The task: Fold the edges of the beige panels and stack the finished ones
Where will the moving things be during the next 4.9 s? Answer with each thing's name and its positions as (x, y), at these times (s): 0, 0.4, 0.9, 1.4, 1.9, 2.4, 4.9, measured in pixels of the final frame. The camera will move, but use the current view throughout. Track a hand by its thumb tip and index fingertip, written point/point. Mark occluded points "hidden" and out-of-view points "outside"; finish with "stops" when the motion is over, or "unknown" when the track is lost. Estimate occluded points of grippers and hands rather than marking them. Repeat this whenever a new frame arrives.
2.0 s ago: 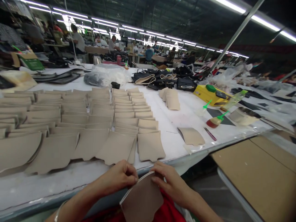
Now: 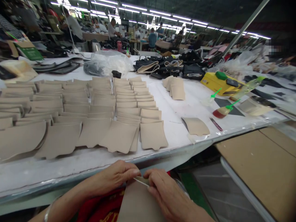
beige panel: (138, 202) (137, 204) (139, 206) (142, 208) (140, 212) (140, 212) (181, 113)
left hand: (139, 174)/(139, 184) (131, 185)/(134, 193) (136, 188)/(140, 194) (139, 190)/(143, 198) (139, 190)/(142, 199) (145, 190)/(144, 201) unknown
right hand: (153, 188)/(149, 190) (150, 185)/(148, 190) (149, 186)/(147, 190) (148, 194)/(150, 193) (149, 197)/(154, 197) (151, 197)/(155, 197) (175, 115)/(178, 112)

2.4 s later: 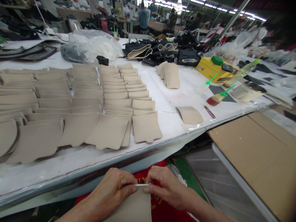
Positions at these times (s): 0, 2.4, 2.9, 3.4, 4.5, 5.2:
beige panel: (134, 206) (175, 102) (176, 106) stops
beige panel: (147, 128) (147, 128) (147, 129) (152, 140) (131, 189) (127, 194)
right hand: (145, 191)/(149, 190) (169, 104)/(172, 101) (158, 119)/(157, 113) (163, 128)/(162, 132) (141, 173)/(135, 168) (141, 195)/(150, 199)

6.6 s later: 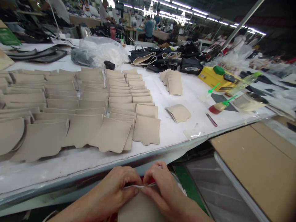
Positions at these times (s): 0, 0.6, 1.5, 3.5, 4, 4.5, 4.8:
beige panel: (138, 207) (139, 207) (142, 209) (193, 141) (177, 112) stops
beige panel: (147, 130) (147, 130) (147, 130) (147, 130) (147, 130) (158, 161) (142, 183)
left hand: (138, 190)/(143, 197) (133, 190)/(138, 199) (144, 189)/(147, 198) unknown
right hand: (146, 187)/(147, 188) (152, 188)/(156, 190) (155, 191)/(159, 191) (199, 129)/(194, 125) (161, 119)/(161, 117) (171, 149)/(171, 154) (154, 171)/(156, 176)

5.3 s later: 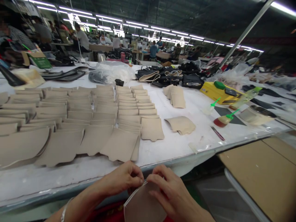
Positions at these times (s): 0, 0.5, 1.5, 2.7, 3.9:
beige panel: (142, 205) (141, 212) (137, 214) outside outside
left hand: (141, 184)/(142, 189) (140, 188)/(142, 192) (149, 182)/(140, 193) (141, 201)/(140, 212) (152, 205)/(141, 217)
right hand: (156, 191)/(147, 184) (147, 188)/(148, 193) (154, 203)/(151, 207) (149, 200)/(151, 206) (156, 208)/(162, 216)

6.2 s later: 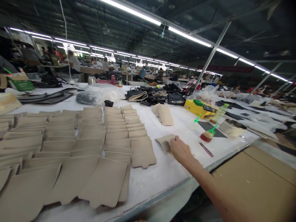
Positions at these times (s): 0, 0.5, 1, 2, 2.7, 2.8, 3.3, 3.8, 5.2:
beige panel: (143, 154) (144, 154) (149, 209) outside outside outside outside outside outside
right hand: (173, 144)/(173, 145) (149, 143)/(152, 145) (162, 185)/(162, 187) outside outside outside outside outside outside

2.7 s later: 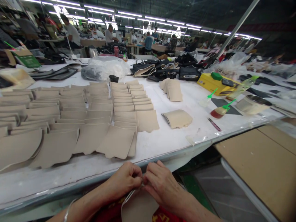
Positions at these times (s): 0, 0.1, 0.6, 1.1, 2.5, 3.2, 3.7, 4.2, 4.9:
beige panel: (139, 207) (140, 205) (139, 196) (137, 220) (142, 219) (144, 218) (143, 217) (145, 218) (142, 221)
left hand: (138, 181)/(139, 186) (138, 180)/(138, 185) (140, 158)/(138, 162) (144, 183)/(141, 205) (129, 205)/(130, 212) (136, 201)/(139, 213) (146, 195)/(136, 206) (148, 198)/(134, 206) (137, 203)/(130, 210)
right hand: (145, 185)/(147, 185) (145, 183)/(146, 183) (152, 194)/(157, 195) (152, 209)/(151, 213) (146, 197)/(149, 200) (146, 201)/(149, 201) (147, 202)/(152, 199) (152, 201)/(157, 203) (141, 199)/(143, 207)

